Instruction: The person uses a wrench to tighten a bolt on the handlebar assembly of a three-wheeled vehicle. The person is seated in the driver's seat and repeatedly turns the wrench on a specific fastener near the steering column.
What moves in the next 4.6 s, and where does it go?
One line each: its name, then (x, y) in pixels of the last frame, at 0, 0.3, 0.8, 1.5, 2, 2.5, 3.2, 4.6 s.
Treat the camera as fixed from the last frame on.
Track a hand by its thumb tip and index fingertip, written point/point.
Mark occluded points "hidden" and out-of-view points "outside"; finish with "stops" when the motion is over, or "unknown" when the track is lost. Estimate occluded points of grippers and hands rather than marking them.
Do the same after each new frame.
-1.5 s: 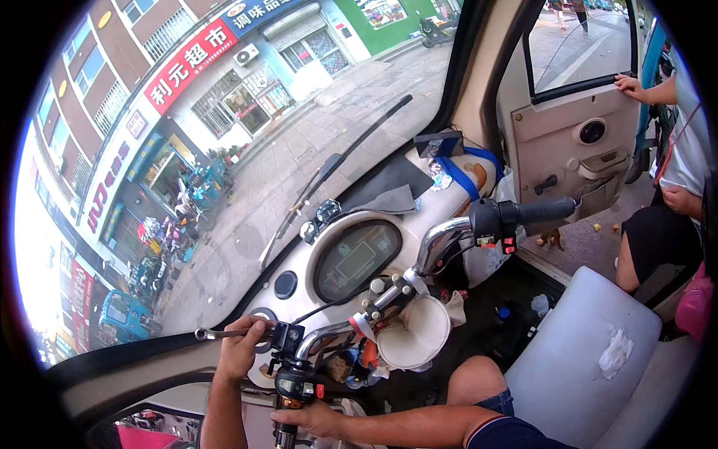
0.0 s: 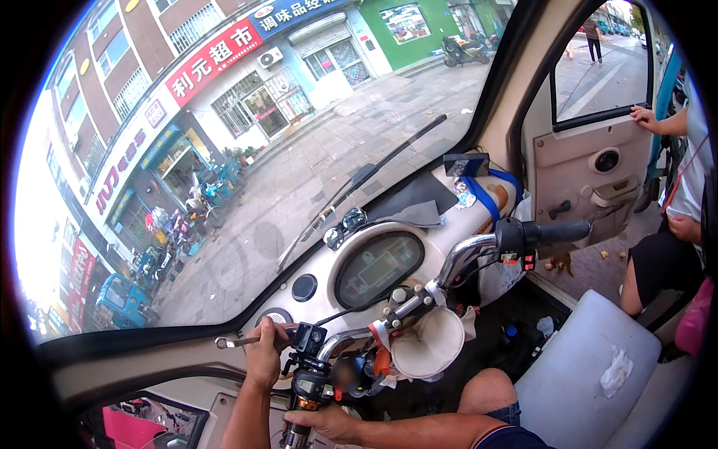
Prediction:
metal wrench: (252, 339) (254, 344) (248, 334) (267, 298) (270, 294) (272, 291) (271, 294) (291, 441)
left hand: (263, 317)/(282, 339) (264, 322)/(282, 339) (272, 324)/(279, 328) (290, 295)/(290, 315) (289, 298)/(291, 315) (293, 301)/(295, 315) (291, 285)/(270, 295) (290, 420)/(288, 430)

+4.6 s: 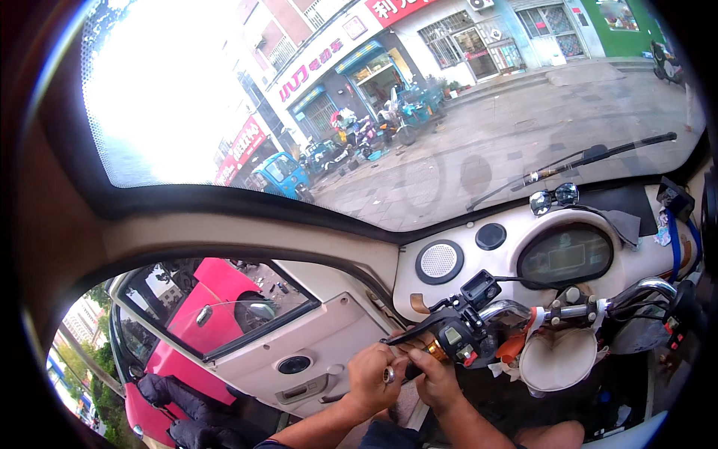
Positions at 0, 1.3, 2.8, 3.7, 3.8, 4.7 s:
metal wrench: (387, 376) (382, 377) (378, 373) (342, 352) (341, 360) (345, 373)
left hand: (403, 356)/(394, 365) (401, 358)/(390, 366) (398, 354)/(390, 364) (368, 355)/(362, 338) (369, 358)/(364, 341) (373, 361)/(370, 346)
right hand: (414, 352)/(408, 333) (409, 356)/(410, 332) (411, 351)/(409, 337) (388, 350)/(383, 342) (392, 352)/(384, 346) (400, 352)/(396, 333)

